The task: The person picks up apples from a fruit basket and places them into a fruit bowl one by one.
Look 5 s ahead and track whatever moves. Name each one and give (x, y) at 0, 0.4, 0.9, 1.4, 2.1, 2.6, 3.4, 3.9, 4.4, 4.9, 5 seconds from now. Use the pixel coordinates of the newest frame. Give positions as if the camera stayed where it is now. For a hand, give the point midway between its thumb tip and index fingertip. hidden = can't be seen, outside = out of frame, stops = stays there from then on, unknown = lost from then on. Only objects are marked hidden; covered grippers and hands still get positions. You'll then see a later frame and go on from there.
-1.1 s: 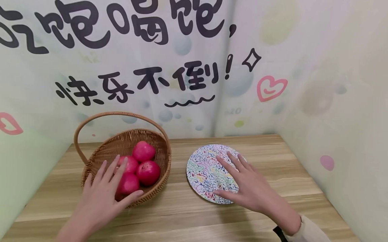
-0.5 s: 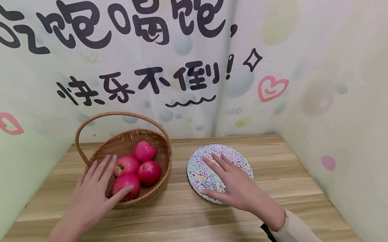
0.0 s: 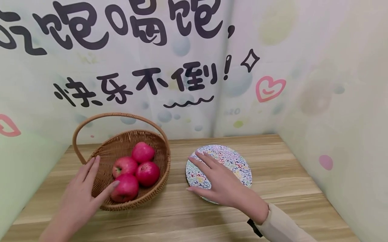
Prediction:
left hand: (108, 169) (95, 166) (86, 165) (83, 167) (82, 170) stops
right hand: (188, 173) (181, 173) (175, 174) (171, 172) (158, 167) (151, 166) (145, 163) (144, 161) (141, 161) stops

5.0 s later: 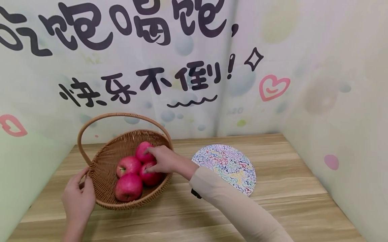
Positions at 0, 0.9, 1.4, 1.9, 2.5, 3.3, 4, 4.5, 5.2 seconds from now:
red apple: (152, 174) (152, 174) (149, 176) (148, 178) (148, 177) (148, 173) (146, 167) (144, 165) (143, 164)
right hand: (144, 163) (142, 168) (144, 171) (142, 177) (141, 181) (140, 174) (139, 166) (137, 164) (136, 162)

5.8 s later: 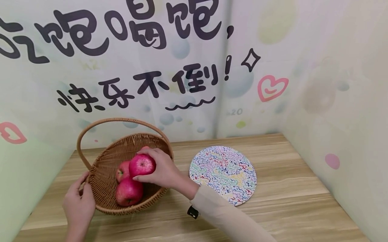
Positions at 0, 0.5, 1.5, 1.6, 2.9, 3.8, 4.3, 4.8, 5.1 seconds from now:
red apple: (142, 167) (145, 169) (147, 173) (148, 173) (156, 174) (168, 172) (175, 171) (182, 169) (184, 169)
right hand: (135, 166) (137, 167) (140, 171) (140, 171) (150, 171) (162, 169) (169, 168) (176, 166) (178, 166)

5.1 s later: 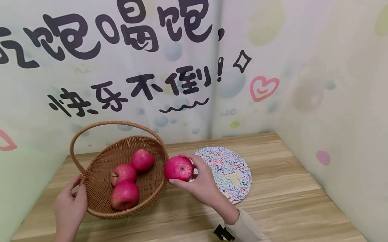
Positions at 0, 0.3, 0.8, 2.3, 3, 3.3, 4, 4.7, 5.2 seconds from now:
red apple: (179, 170) (182, 169) (185, 168) (196, 162) (203, 159) (205, 158) (212, 156) (218, 154) (222, 153)
right hand: (173, 167) (176, 167) (180, 165) (192, 159) (199, 156) (201, 155) (208, 151) (215, 149) (220, 149)

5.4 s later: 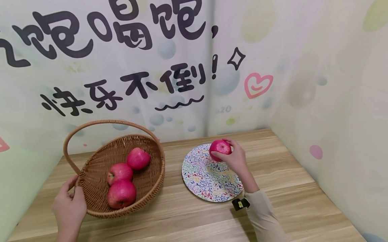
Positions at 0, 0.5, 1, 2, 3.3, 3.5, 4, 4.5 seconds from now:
right hand: (218, 146) (221, 147) (223, 147) (224, 150) (225, 148) (226, 147) (225, 145) (226, 142)

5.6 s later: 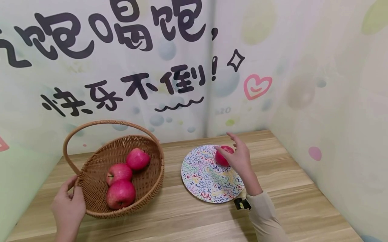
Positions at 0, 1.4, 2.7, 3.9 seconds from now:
right hand: (221, 140) (211, 142) (198, 147) (176, 157)

